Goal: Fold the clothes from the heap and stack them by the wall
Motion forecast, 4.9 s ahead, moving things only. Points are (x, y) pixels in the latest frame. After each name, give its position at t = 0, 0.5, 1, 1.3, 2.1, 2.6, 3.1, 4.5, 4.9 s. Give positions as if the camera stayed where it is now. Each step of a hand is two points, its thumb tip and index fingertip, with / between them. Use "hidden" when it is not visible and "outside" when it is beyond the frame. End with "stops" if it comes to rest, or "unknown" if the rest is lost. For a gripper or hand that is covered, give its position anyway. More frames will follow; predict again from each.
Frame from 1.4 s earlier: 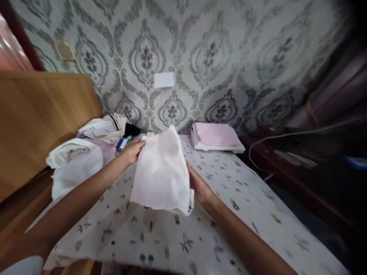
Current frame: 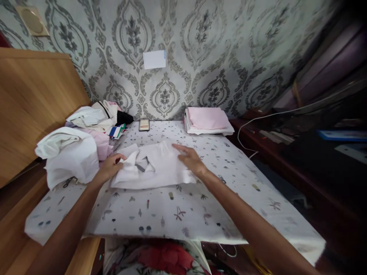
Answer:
white T-shirt with dark zigzag stripes: (154, 166) (180, 171) (178, 163) (177, 162) (172, 175) (172, 176) (174, 175) (165, 180) (159, 179)
left hand: (123, 165)/(126, 161) (149, 157)/(147, 155) (137, 141)/(136, 142) (137, 148)/(141, 144) unknown
right hand: (179, 157)/(172, 146) (214, 160)/(219, 151) (215, 142)/(214, 138) (207, 147)/(207, 143) (218, 236)/(212, 231) (215, 171)/(207, 168) (210, 142)/(213, 135) (125, 212)/(120, 202) (168, 176)/(164, 175)

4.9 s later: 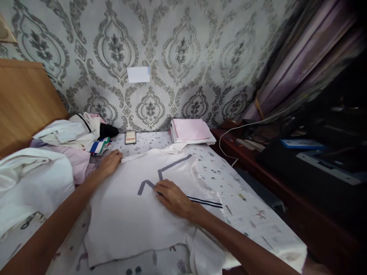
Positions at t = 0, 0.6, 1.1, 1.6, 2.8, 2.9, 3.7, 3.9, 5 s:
white T-shirt with dark zigzag stripes: (148, 200) (155, 197) (153, 196) (154, 184) (151, 197) (151, 200) (154, 197) (154, 197) (152, 198)
left hand: (118, 159)/(121, 161) (168, 156)/(170, 153) (190, 161)/(192, 156) (196, 183)/(195, 173) (203, 241)/(210, 229) (206, 255)/(212, 236) (100, 207)/(101, 194) (91, 205)/(83, 208) (111, 246)/(106, 245)
right hand: (157, 195)/(153, 194) (182, 189)/(177, 182) (181, 189)/(177, 182) (219, 236)/(215, 224) outside outside (177, 225)/(169, 210) (180, 222)/(172, 210) (230, 242)/(235, 256)

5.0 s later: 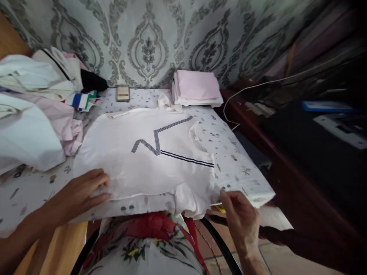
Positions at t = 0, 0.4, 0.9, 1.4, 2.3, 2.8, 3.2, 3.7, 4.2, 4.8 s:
white T-shirt with dark zigzag stripes: (146, 154) (145, 154) (145, 141) (146, 143) (149, 142) (150, 142) (147, 140) (149, 142) (147, 145) (145, 141)
left hand: (107, 191)/(103, 190) (90, 195)/(106, 189) (100, 153)/(99, 153) (100, 153)/(99, 149) unknown
right hand: (218, 190)/(218, 198) (201, 216)/(198, 214) (208, 136)/(202, 136) (211, 157)/(209, 152) (216, 162)/(212, 153) (215, 159)/(211, 152) (177, 158)/(175, 143) (188, 131)/(184, 129) (175, 106)/(172, 107) (195, 78)/(193, 86)

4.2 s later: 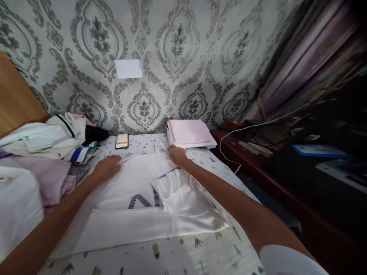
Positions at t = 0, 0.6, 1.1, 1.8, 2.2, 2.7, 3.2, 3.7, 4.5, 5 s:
white T-shirt with dark zigzag stripes: (143, 199) (141, 199) (141, 204) (145, 207) (149, 201) (141, 204) (140, 203) (141, 206) (138, 214) (142, 211)
left hand: (118, 164)/(120, 160) (108, 158)/(110, 159) (115, 176)/(123, 170) (161, 183)/(166, 189) (145, 198)/(148, 193) (103, 178)/(107, 177) (104, 175)/(107, 175) (89, 192)/(95, 195) (159, 191)/(167, 184) (149, 202)/(156, 191)
right hand: (171, 153)/(168, 153) (185, 134)/(184, 139) (192, 175)/(192, 180) (188, 155)/(186, 159) (188, 162)/(190, 160) (175, 203)/(173, 197) (184, 176)/(179, 179) (190, 207)/(184, 209) (196, 211)/(188, 196) (189, 212)/(195, 212)

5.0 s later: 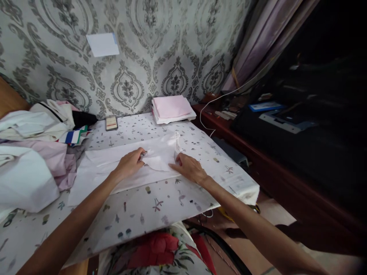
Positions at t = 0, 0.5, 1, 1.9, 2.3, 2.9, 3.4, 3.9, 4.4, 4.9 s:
white T-shirt with dark zigzag stripes: (136, 170) (135, 172) (135, 174) (133, 168) (141, 164) (139, 166) (142, 165) (143, 165) (144, 167) (143, 164)
left hand: (141, 162)/(146, 155) (140, 161)/(144, 163) (158, 153)/(160, 151) (175, 168)/(175, 157) (176, 169)/(176, 157) (117, 152)/(118, 150) (96, 159)/(100, 153) (96, 161)/(102, 161) (106, 164)/(109, 157) (99, 162)/(102, 157)
right hand: (172, 164)/(177, 164) (177, 167)/(180, 166) (182, 135)/(180, 132) (171, 134)/(167, 134) (170, 141)/(168, 135) (179, 135)/(174, 132) (177, 134)/(175, 135) (176, 134)/(173, 131) (109, 149)/(105, 151) (108, 158)/(105, 158)

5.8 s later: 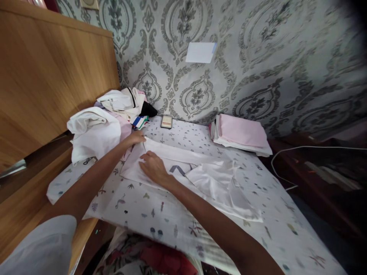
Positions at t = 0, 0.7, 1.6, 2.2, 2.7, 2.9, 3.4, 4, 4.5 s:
white T-shirt with dark zigzag stripes: (185, 176) (185, 175) (205, 177) (194, 176) (193, 177) (194, 176) (197, 177) (201, 175) (204, 176)
left hand: (144, 141)/(144, 140) (149, 137)/(148, 136) (186, 156)/(186, 156) (178, 146)/(177, 147) (180, 145)/(178, 147) (175, 143)/(176, 144) (177, 161)/(177, 161) (167, 183)/(165, 185) (162, 183)/(167, 186)
right hand: (139, 163)/(139, 160) (137, 171)/(134, 170) (210, 184)/(205, 180) (191, 148)/(190, 148) (197, 152)/(197, 152) (197, 152)/(195, 152) (198, 168)/(196, 162) (199, 187)/(191, 186) (200, 187)/(192, 185)

